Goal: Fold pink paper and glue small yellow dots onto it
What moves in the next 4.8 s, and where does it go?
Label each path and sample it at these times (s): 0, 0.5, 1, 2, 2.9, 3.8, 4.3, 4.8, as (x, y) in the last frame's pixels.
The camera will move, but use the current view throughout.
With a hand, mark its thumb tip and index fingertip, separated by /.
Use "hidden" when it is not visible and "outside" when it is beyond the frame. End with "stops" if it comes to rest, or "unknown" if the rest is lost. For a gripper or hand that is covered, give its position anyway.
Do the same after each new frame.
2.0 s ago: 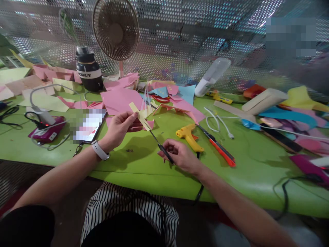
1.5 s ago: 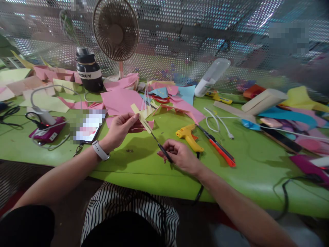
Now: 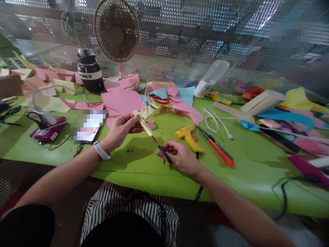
yellow paper strip: (144, 123) (146, 125) (146, 125) (148, 130) (150, 131) (151, 132) stops

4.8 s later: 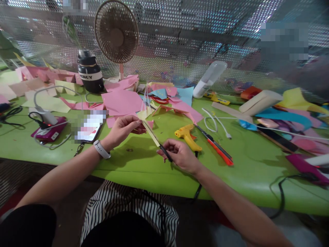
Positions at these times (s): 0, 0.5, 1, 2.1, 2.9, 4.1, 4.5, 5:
black scissors: (160, 145) (162, 146) (161, 145) (170, 129) (168, 127) (167, 117) (183, 97) (167, 123)
yellow paper strip: (151, 134) (153, 136) (153, 137) (141, 137) (141, 136) (145, 140) (143, 142) (137, 139)
thin yellow paper offcut: hidden hidden hidden (143, 115) (145, 129) (148, 120) (154, 118) (161, 117)
left hand: (143, 122)/(142, 126) (145, 124)/(143, 129) (146, 125)/(145, 130) (135, 109)/(135, 113) (131, 123)/(132, 126) (139, 128)/(140, 130) (141, 141)/(142, 140) (143, 137)/(143, 134)
right hand: (155, 155)/(163, 153) (156, 156)/(164, 153) (156, 156)/(163, 153) (164, 137)/(167, 122) (159, 136)/(163, 116) (160, 128)/(167, 114) (183, 104)/(183, 93) (161, 133)/(164, 122)

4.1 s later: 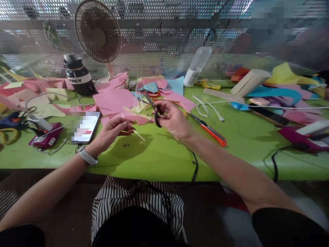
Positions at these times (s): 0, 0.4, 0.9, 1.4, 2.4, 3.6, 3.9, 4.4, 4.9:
black scissors: (155, 109) (170, 88) (157, 115) (152, 132) (151, 138) stops
yellow paper strip: (137, 134) (138, 137) (131, 134) (134, 128) (131, 120) (135, 125) stops
thin yellow paper offcut: (140, 115) (146, 113) (153, 111) (159, 109) stops
left hand: (130, 123)/(132, 125) (135, 136)/(136, 135) (136, 131)/(137, 129) (135, 130)/(138, 131) (130, 120)/(130, 126) (134, 125)/(137, 130) (136, 126)/(138, 130) stops
right hand: (150, 120)/(155, 106) (172, 95)/(171, 85) (152, 125)/(154, 114) (148, 136)/(146, 131) (146, 141)/(144, 144) (145, 144)/(145, 147) stops

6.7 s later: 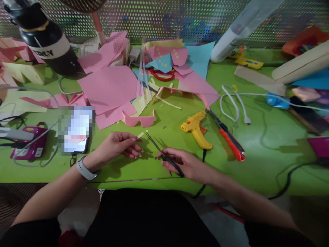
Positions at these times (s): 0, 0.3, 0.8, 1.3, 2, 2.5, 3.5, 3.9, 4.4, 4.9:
yellow paper strip: (140, 136) (143, 138) (143, 140) (144, 141) (144, 141) (145, 141) (143, 136) (144, 139) stops
left hand: (139, 139)/(140, 143) (142, 141)/(143, 145) (145, 145)/(144, 149) (145, 145)/(145, 151) (145, 146)/(145, 150) (145, 145)/(145, 150) (142, 141)/(142, 143) (143, 143)/(145, 145) (145, 144)/(145, 149) (145, 145)/(145, 148)

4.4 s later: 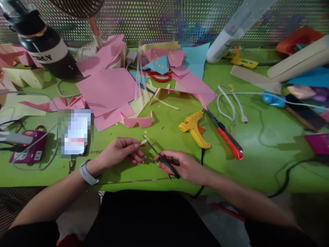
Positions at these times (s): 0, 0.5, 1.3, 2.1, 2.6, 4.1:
left hand: (144, 145)/(144, 150) (143, 146)/(144, 149) (143, 145)/(144, 144) (143, 146)/(146, 143) (141, 144)/(144, 146) (143, 145)/(146, 144)

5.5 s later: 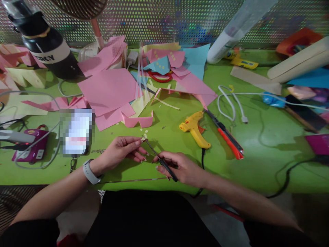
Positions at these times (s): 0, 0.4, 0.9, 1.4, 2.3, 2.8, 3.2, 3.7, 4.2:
black scissors: (160, 161) (160, 161) (195, 145) (175, 101) (167, 99) (165, 101) stops
yellow paper strip: (143, 139) (143, 139) (136, 143) hidden hidden hidden hidden hidden hidden
folded pink paper glasses: (138, 121) (138, 121) (138, 121) (138, 121) (137, 121) (129, 107) (126, 109) (124, 110) (124, 118)
yellow hot glue gun: (193, 127) (193, 127) (193, 127) (193, 127) (193, 127) (192, 124) (197, 128) (173, 126) (149, 133)
left hand: (143, 143)/(146, 146) (143, 143)/(145, 146) (135, 148)/(136, 151) (149, 88)/(150, 86) (129, 124)/(124, 126) (123, 121)/(118, 118) (117, 118)/(117, 122) (118, 118)/(113, 122) (118, 128)/(117, 130)
right hand: (154, 172)/(156, 168) (153, 172)/(155, 168) (185, 154)/(180, 140) (180, 102)/(173, 94) (175, 102)/(173, 99) (196, 138)/(198, 132) (200, 137)/(202, 127) (169, 138)/(162, 133) (143, 153)/(146, 141)

